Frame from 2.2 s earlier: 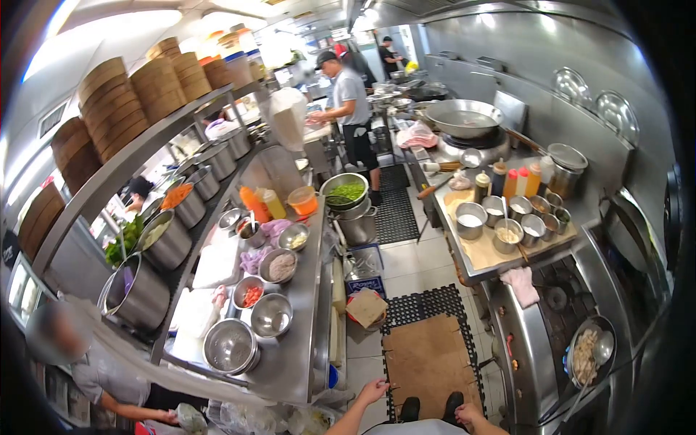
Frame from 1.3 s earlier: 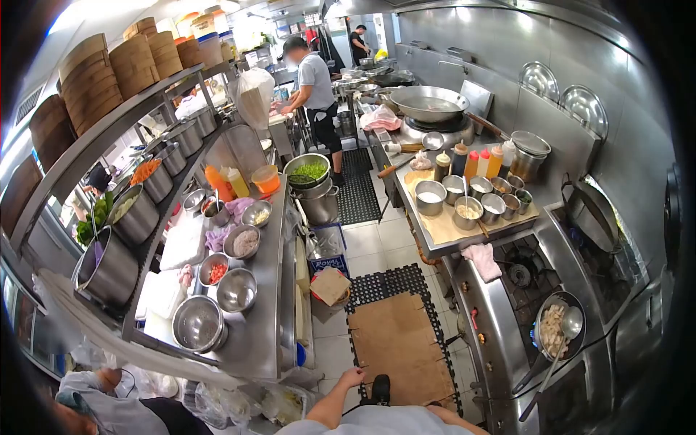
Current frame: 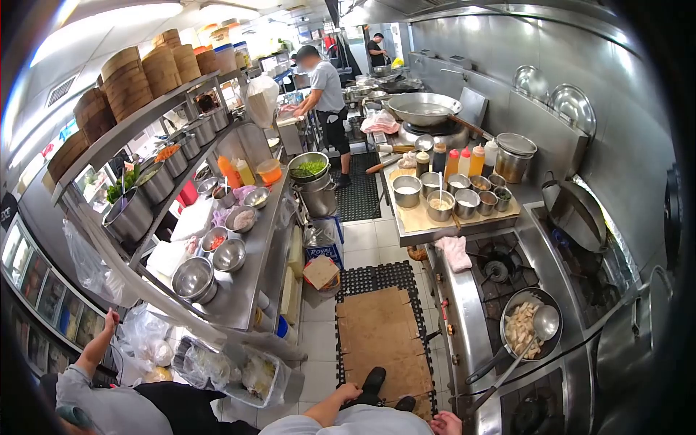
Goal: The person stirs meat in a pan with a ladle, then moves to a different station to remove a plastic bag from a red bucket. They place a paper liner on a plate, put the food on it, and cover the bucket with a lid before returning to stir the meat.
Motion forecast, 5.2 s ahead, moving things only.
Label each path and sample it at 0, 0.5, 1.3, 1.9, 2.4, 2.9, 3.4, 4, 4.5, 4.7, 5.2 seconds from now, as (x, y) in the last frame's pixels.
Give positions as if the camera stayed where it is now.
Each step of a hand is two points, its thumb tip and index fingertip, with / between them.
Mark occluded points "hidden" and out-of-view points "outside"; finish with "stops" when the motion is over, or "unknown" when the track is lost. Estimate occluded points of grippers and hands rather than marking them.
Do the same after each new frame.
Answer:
long steel ladle: (527, 348) (527, 348) (529, 356) (534, 343) (548, 351) (526, 373) (542, 358) (527, 367) (535, 376) (531, 367) (533, 362)
left hand: (362, 391)/(358, 392) (365, 390)/(361, 389) (424, 383)/(419, 387) (485, 369)/(479, 373) (482, 372)/(478, 376) (476, 375)/(471, 381) stops
right hand: (441, 416)/(438, 412) (453, 413)/(451, 408) (517, 388)/(510, 385) (524, 393)/(531, 381) (542, 406)/(554, 386) (493, 420)/(507, 413) (520, 408)/(537, 395) (529, 427)/(537, 405) outside/(551, 414) (528, 426)/(540, 406) (510, 407)/(526, 397)

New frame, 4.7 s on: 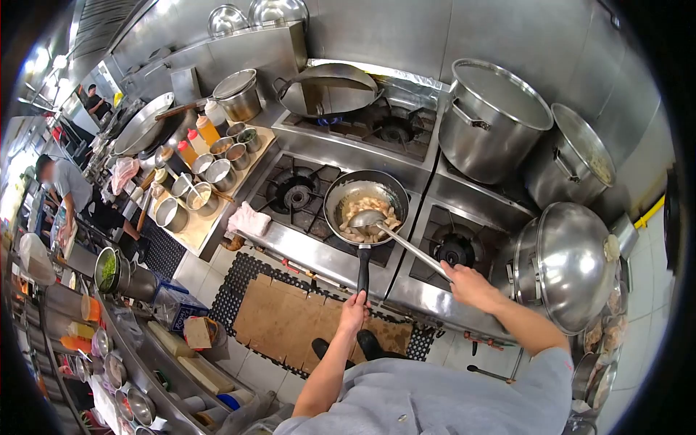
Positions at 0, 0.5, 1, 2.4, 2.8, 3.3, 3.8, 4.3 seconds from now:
long steel ladle: (401, 240) (402, 231) (394, 217) (409, 219) (385, 253) (397, 217) (403, 230) (417, 227)
right hand: (456, 284)/(446, 262) (422, 284)/(427, 263) (425, 264)/(424, 242) (442, 273)/(441, 251) (405, 314)/(403, 297) (424, 266)/(424, 243) (476, 256)/(453, 245) (488, 277)/(474, 250)

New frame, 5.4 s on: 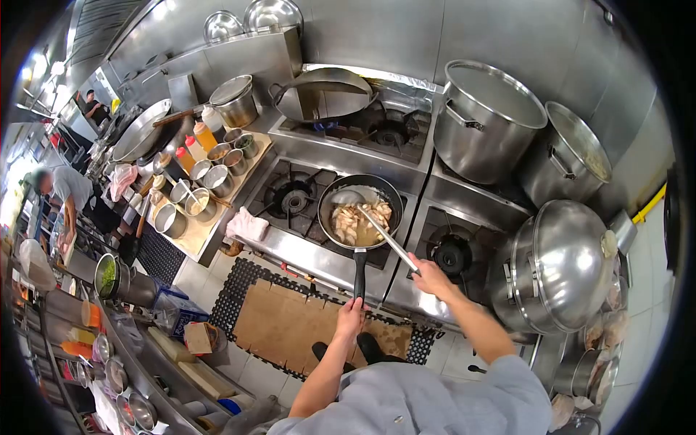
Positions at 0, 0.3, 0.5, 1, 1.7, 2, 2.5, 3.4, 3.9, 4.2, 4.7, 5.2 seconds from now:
long steel ladle: (378, 227) (390, 240) (382, 259) (402, 225) (376, 227) (398, 228) (395, 242) (377, 235) (412, 243) (393, 231) (385, 226) (372, 219)
right hand: (416, 275)/(412, 253) (447, 298)/(440, 272) (439, 315)/(433, 291) (428, 286)/(429, 263) (424, 271)/(418, 248) (470, 272)/(455, 247) (457, 282)/(440, 258) (440, 269)/(423, 254) (485, 278)/(467, 257) (451, 274)/(439, 255) (427, 275)/(421, 253) (425, 260)/(413, 241)

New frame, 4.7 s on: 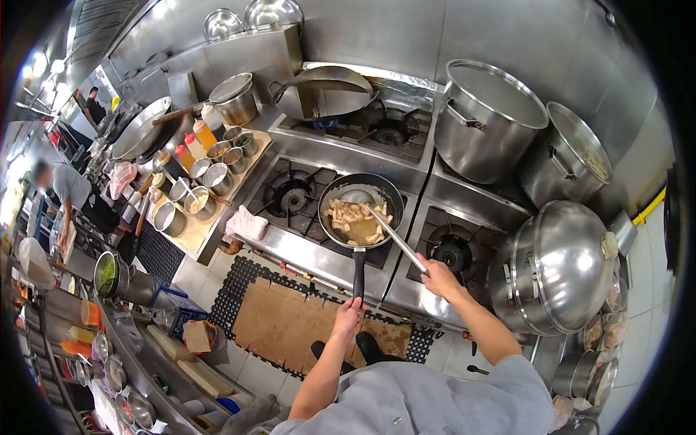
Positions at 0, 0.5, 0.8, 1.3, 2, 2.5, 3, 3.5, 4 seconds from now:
long steel ladle: (385, 225) (373, 219) (404, 230) (408, 235) (379, 230) (380, 240) (406, 241) (406, 226) (399, 256)
right hand: (426, 275)/(421, 253) (425, 260)/(413, 241) (474, 263)/(455, 246) (473, 263)/(453, 245) (419, 285)/(418, 262) (444, 278)/(427, 259) (474, 279)/(457, 259) (438, 285)/(437, 261) (466, 306)/(456, 278)

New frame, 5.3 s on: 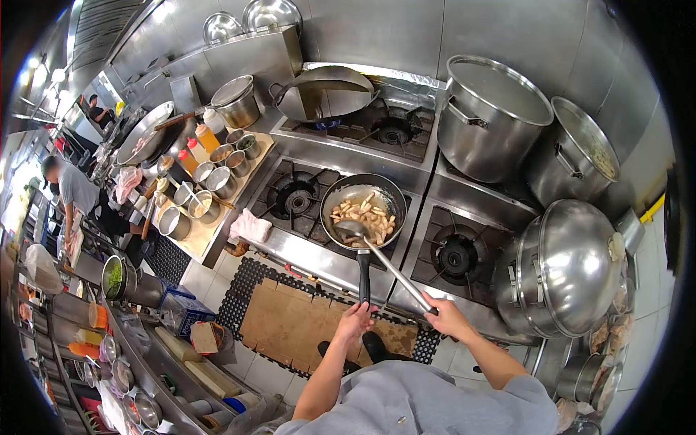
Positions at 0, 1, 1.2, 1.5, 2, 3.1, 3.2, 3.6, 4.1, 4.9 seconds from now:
long steel ladle: (381, 257) (373, 235) (363, 241) stops
left hand: (365, 303)/(370, 305) (299, 396)/(302, 395) (288, 404)/(291, 405) (215, 432)/(217, 434) unknown
right hand: (428, 317)/(425, 292) (402, 280)/(400, 261) (346, 349)/(334, 340) outside unknown

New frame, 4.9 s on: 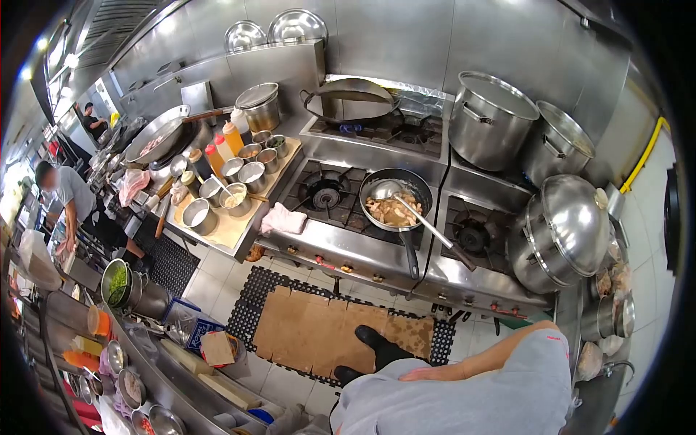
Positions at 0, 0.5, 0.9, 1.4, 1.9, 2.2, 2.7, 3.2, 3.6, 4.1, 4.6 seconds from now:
long steel ladle: (418, 216) (418, 216) (416, 214) (422, 222) (413, 210) (437, 220) (448, 210) (432, 215) (427, 207) (429, 214) (433, 221)
left hand: (306, 427)/(298, 412) (330, 424)/(328, 409) unknown

